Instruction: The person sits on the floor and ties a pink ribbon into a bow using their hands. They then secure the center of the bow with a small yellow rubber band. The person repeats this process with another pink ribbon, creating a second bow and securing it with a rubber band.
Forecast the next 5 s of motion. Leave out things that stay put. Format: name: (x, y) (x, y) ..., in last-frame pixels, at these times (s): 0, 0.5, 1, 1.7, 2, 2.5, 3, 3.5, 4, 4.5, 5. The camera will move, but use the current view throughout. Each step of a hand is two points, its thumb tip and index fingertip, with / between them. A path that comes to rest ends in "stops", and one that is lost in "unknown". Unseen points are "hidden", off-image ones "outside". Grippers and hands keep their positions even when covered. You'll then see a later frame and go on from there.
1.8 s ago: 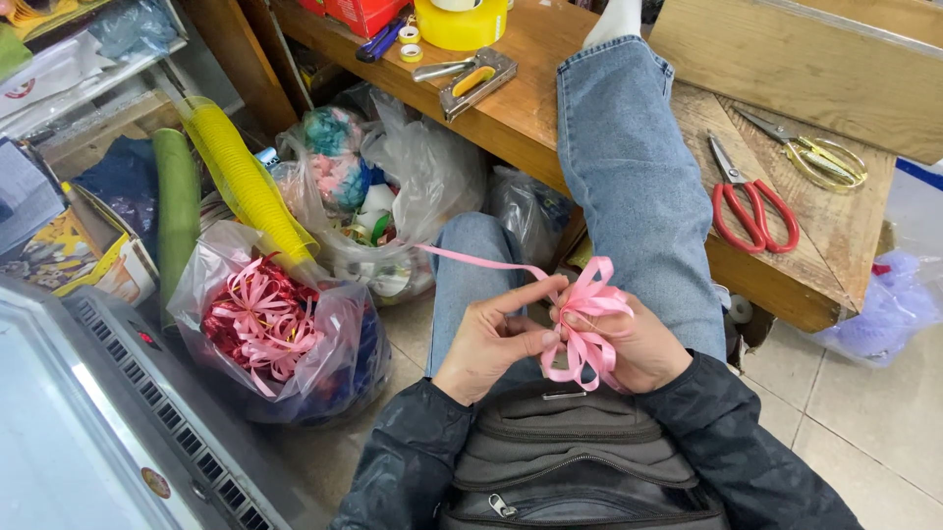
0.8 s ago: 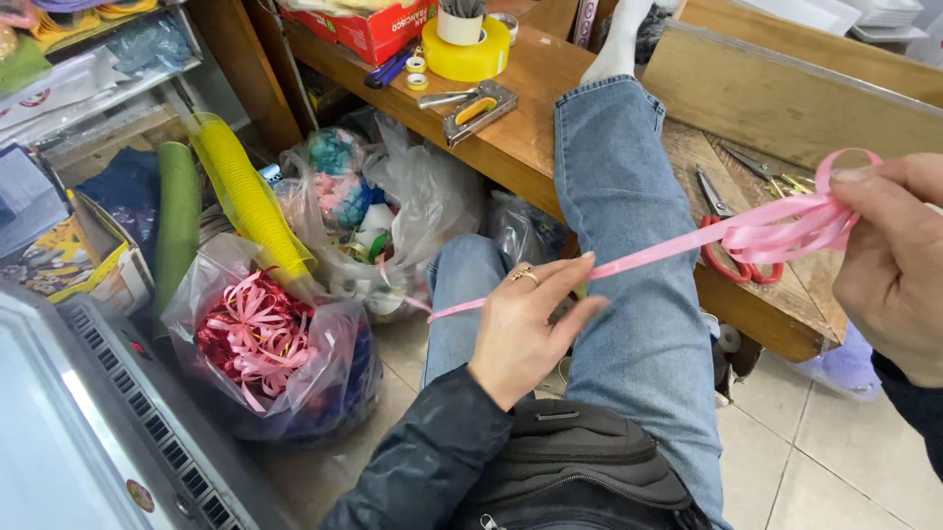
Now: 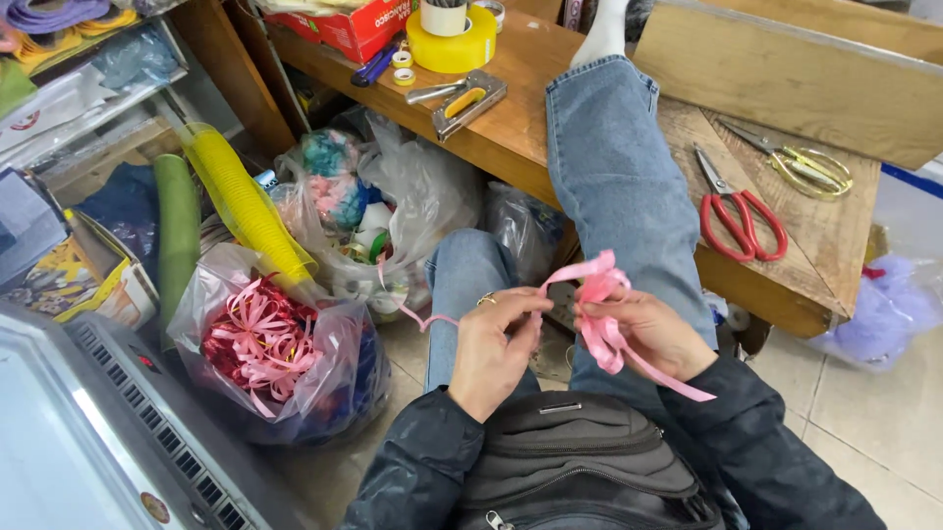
pink ribbon bow: (600, 306) (588, 318) (584, 321) (596, 302) (643, 292) (623, 311) (609, 331) (613, 327) (597, 330) (585, 335) (673, 304)
left hand: (537, 318)/(548, 305) (561, 356)/(555, 289) (567, 362)/(556, 293) (503, 315)/(486, 277) (486, 322)/(503, 328) (461, 302)/(467, 297) (502, 272)/(496, 263) (560, 341)/(558, 286) (564, 349)/(559, 294) (547, 331)/(532, 275) (536, 289)/(536, 247)
right hand: (584, 307)/(581, 299) (568, 317)/(571, 315) (569, 320)/(569, 319) (582, 304)/(580, 292) (619, 282)/(628, 272) (596, 304)/(605, 298) (593, 313)/(588, 299) (579, 317)/(577, 301) (566, 320)/(563, 304) (569, 325)/(559, 312) (743, 290)/(702, 273)

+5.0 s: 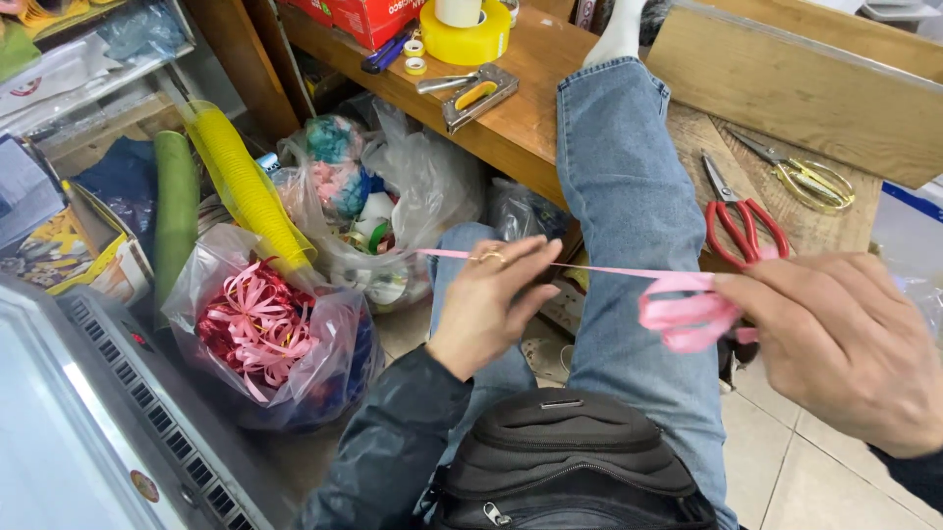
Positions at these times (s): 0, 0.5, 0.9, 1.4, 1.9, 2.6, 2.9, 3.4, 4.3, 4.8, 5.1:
pink ribbon bow: (693, 306) (830, 263) (629, 302) (601, 318) (596, 322) (594, 309) (649, 289) (641, 306) (615, 326) (596, 329) (595, 329)
left hand: (549, 285)/(552, 244) (608, 229)/(603, 219) (554, 304)/(567, 285) (570, 347)/(569, 295) (570, 352)/(565, 296) (543, 327)/(525, 267) (502, 330)/(507, 328) (490, 289)/(507, 279) (545, 314)/(551, 273) (559, 339)/(557, 294) (562, 339)/(560, 292)
right hand: (765, 295)/(725, 277) (824, 256)/(826, 216) (614, 302)/(612, 293) (577, 323)/(579, 314) (576, 325)/(568, 312) (586, 314)/(579, 299) (632, 285)/(632, 272) (622, 294)/(633, 284) (592, 303)/(589, 290) (568, 328)/(569, 316) (565, 328)/(566, 317)

